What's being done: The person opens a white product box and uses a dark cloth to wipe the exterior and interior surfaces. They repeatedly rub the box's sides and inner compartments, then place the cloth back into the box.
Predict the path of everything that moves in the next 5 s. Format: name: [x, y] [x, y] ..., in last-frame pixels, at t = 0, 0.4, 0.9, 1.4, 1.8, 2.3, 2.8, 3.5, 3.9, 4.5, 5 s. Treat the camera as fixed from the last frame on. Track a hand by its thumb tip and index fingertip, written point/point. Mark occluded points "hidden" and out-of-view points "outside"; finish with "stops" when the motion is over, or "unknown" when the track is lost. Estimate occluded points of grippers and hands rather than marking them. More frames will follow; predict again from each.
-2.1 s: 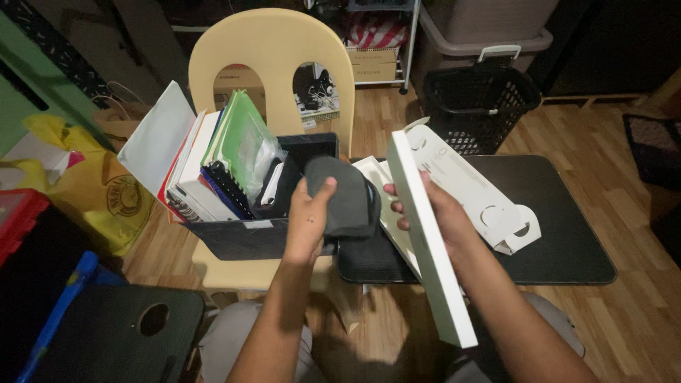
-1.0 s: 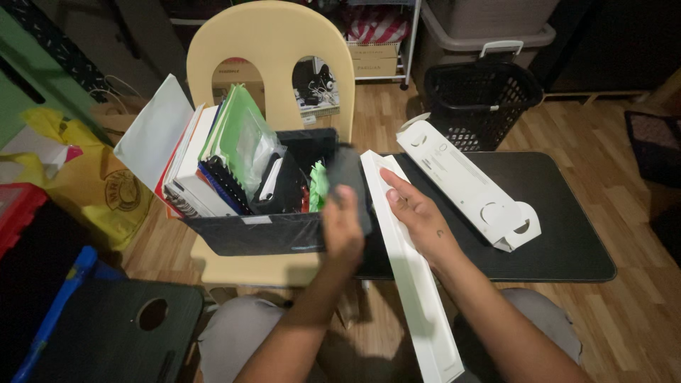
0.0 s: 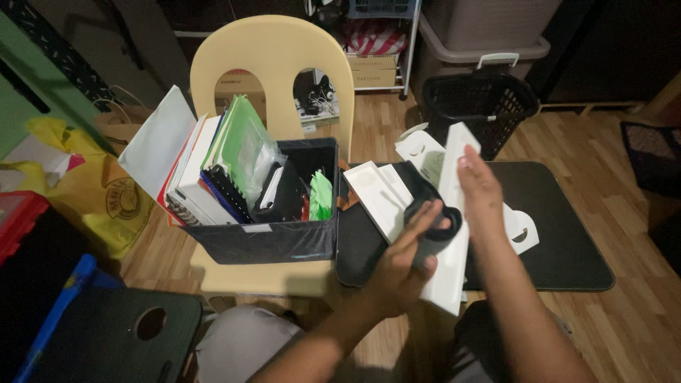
long white box tray: [455, 213] [493, 205] [431, 245] [407, 273] [413, 272] [410, 264] [434, 241] [482, 210] [465, 216] [423, 257] [411, 263]
dark cloth: [432, 221] [461, 245] [414, 203] [362, 178] [371, 183] [360, 190] [418, 209] [455, 243] [447, 234] [390, 193] [368, 180]
left hand: [430, 255]/[447, 225] [459, 282]/[470, 247] [415, 239]/[421, 202] [370, 203]/[365, 166] [381, 210]/[377, 174] [360, 206]/[356, 171] [415, 240]/[424, 201] [446, 281]/[468, 258] [438, 271]/[459, 248] [394, 222]/[406, 198] [373, 195]/[374, 169]
right hand: [462, 162]/[464, 148] [512, 149]/[516, 138] [426, 179]/[424, 157] [384, 214]/[382, 185] [391, 205]/[386, 181] [396, 202]/[393, 179] [437, 176]/[434, 157] [502, 161]/[495, 153] [475, 163]/[463, 156] [413, 195]/[402, 174] [398, 198]/[388, 181]

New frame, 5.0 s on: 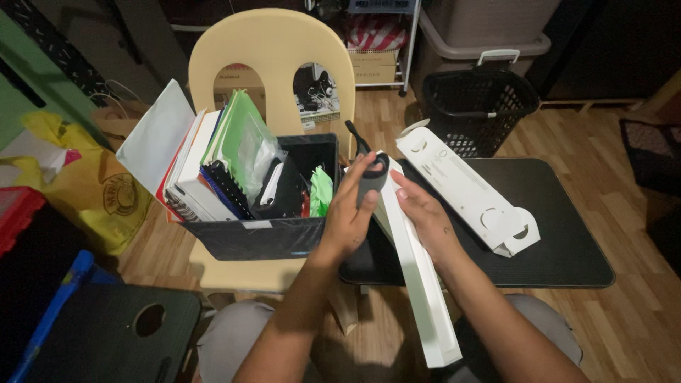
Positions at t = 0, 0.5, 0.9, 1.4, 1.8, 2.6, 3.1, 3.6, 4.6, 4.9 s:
long white box tray: [413, 259] [408, 226] [418, 220] [442, 201] [446, 182] [447, 190] [441, 229] [421, 246] [401, 241] [404, 242]
dark cloth: [370, 176] [374, 151] [398, 177] [429, 215] [442, 226] [456, 240] [433, 223] [391, 195] [372, 173] [379, 154]
left hand: [375, 191]/[376, 164] [379, 169]/[374, 137] [398, 198]/[405, 169] [423, 247]/[440, 223] [454, 294]/[466, 261] [434, 289]/[479, 258] [450, 275]/[470, 251] [422, 229]/[432, 201] [403, 192]/[397, 157] [395, 167]/[379, 130]
right hand: [400, 193]/[389, 176] [398, 166]/[388, 150] [418, 163]/[413, 146] [447, 152]/[439, 138] [459, 147]/[448, 139] [465, 152]/[434, 163] [436, 167]/[393, 168] [418, 212]/[406, 196] [409, 192]/[393, 189] [407, 189]/[375, 198]

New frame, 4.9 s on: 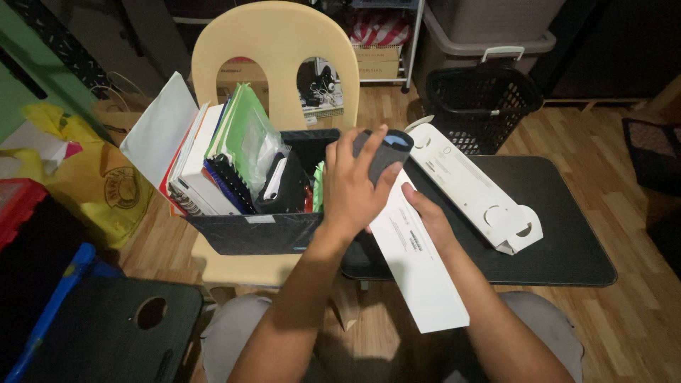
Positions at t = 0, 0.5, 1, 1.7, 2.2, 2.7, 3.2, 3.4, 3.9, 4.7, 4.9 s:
long white box tray: [405, 240] [409, 234] [404, 235] [398, 232] [385, 224] [392, 221] [394, 221] [409, 209] [439, 193] [461, 182] [448, 186]
dark cloth: [382, 152] [368, 130] [350, 130] [336, 155] [321, 149] [332, 149] [364, 156] [388, 169] [424, 190] [416, 221] [398, 206]
left hand: [398, 165]/[383, 128] [377, 134]/[364, 114] [360, 133]/[349, 118] [347, 151]/[343, 140] [327, 144]/[333, 136] [335, 147]/[337, 148] [370, 169]/[363, 135] [392, 183]/[386, 147] [423, 212]/[431, 180] [401, 214]/[420, 197] [381, 199]/[394, 193]
right hand: [409, 188]/[377, 196] [416, 186]/[375, 193] [416, 186]/[374, 189] [414, 183]/[367, 192] [401, 188]/[372, 190] [406, 187]/[387, 175] [402, 190]/[400, 166] [419, 179]/[417, 154] [452, 166]/[445, 141] [483, 154]/[468, 141] [467, 162]/[463, 145]

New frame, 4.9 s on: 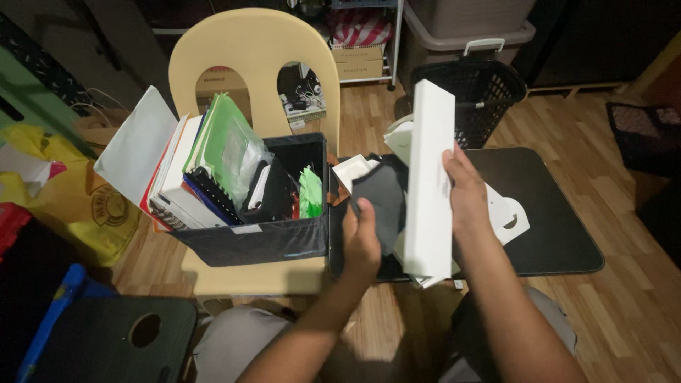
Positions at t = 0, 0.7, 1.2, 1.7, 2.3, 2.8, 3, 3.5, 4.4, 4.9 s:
long white box tray: [430, 181] [402, 188] [425, 175] [438, 170] [414, 182] [387, 196] [377, 203] [358, 225] [366, 238] [360, 255]
dark cloth: [381, 204] [373, 188] [399, 197] [412, 204] [393, 191] [367, 178] [355, 172] [311, 154] [280, 164] [283, 195]
left hand: [363, 198]/[376, 192] [389, 203]/[370, 165] [408, 216]/[395, 176] [417, 223]/[409, 185] [400, 210]/[387, 172] [377, 195]/[359, 158] [364, 188]/[349, 153] [322, 168]/[304, 136] [256, 153]/[290, 142] [286, 172]/[301, 184]
right hand: [447, 155]/[442, 139] [414, 168]/[410, 145] [440, 156]/[438, 134] [452, 151]/[461, 121] [424, 164]/[435, 133] [398, 176]/[404, 145] [387, 182]/[394, 152] [362, 208]/[363, 174] [362, 218]/[355, 184] [350, 236]/[337, 202]

